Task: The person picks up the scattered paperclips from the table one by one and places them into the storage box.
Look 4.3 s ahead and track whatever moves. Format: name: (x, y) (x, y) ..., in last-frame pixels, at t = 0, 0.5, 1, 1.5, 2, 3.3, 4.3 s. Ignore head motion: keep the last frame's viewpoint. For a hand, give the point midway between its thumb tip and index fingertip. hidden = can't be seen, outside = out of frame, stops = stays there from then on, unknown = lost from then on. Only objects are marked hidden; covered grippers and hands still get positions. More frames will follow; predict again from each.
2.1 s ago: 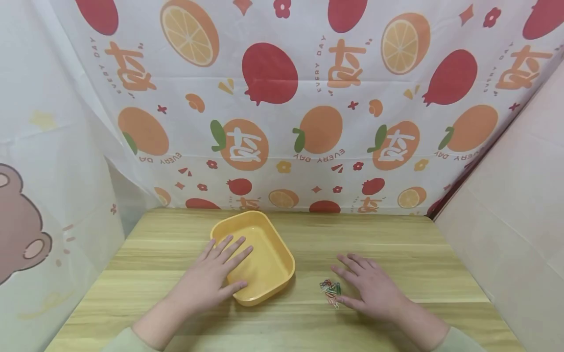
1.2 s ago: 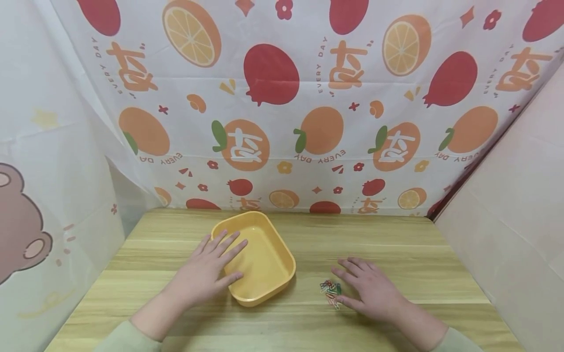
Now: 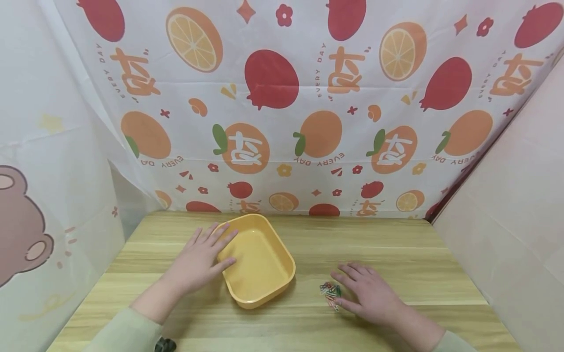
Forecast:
left hand: (220, 246) (218, 240) (215, 237) (215, 233) unknown

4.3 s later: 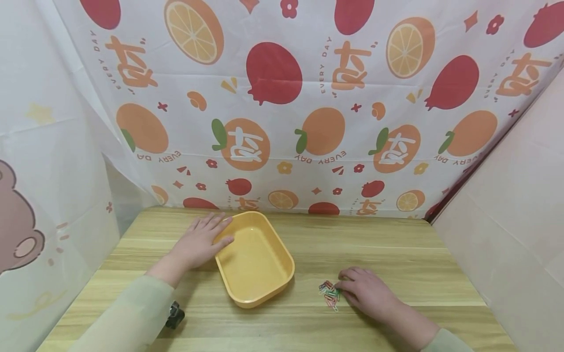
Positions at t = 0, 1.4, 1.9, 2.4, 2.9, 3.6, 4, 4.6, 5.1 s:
white paperclip: hidden hidden hidden hidden (339, 289) (338, 287) (337, 286) (325, 276) (314, 258)
right hand: (324, 292) (325, 292) (324, 290) (324, 291) (325, 290) (325, 287) (324, 285) (312, 274) (301, 258)

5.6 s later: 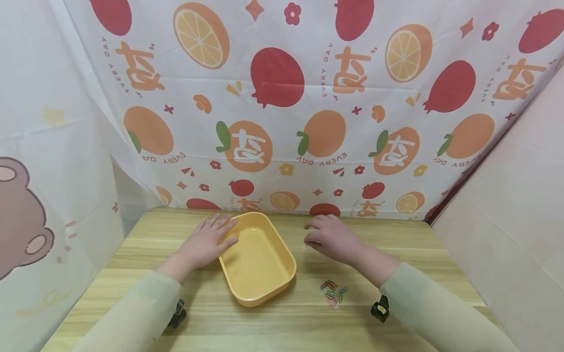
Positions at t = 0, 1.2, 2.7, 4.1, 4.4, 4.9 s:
white paperclip: (305, 247) (263, 256) (250, 264) (256, 264) stops
right hand: (292, 247) (254, 256) (240, 264) (256, 241) (268, 244) (293, 257)

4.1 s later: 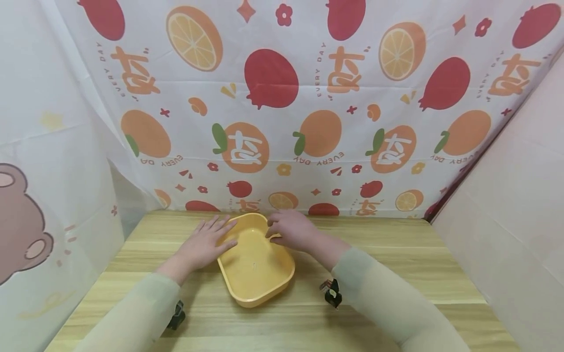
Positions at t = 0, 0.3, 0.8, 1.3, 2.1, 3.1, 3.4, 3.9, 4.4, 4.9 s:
right hand: (254, 242) (266, 244) (291, 257) (316, 275) (328, 290) (329, 291) (330, 291) (331, 288) (329, 284) (327, 278)

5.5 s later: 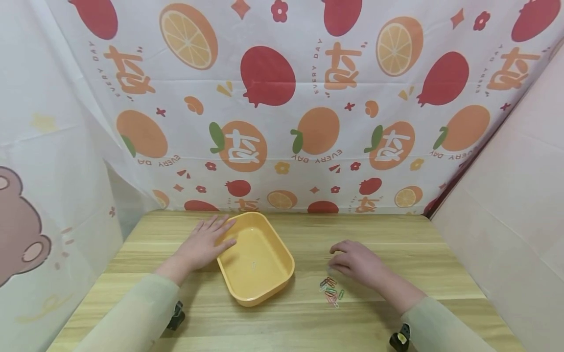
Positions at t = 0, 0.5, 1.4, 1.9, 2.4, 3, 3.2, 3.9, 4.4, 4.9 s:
green paperclip: (330, 270) (319, 262) (299, 252) (287, 250) (275, 252) (266, 259) (266, 262) (261, 267) (257, 268) (256, 265)
right hand: (316, 268) (305, 261) (286, 251) (274, 249) (263, 251) (253, 258) (252, 261) (251, 266) (245, 269) (243, 268)

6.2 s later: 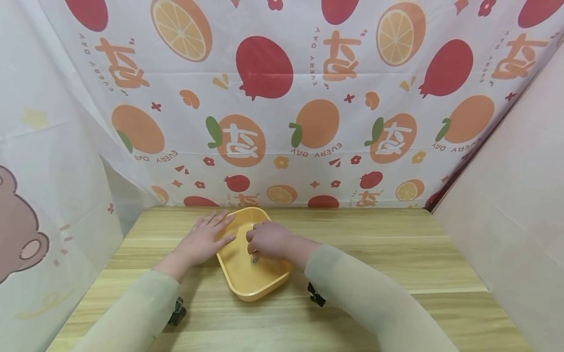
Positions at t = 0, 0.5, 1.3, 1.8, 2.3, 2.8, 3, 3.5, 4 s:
right hand: (238, 258) (240, 250) (256, 242) (277, 247) (302, 262) (317, 271) (317, 273) (312, 276) (310, 278)

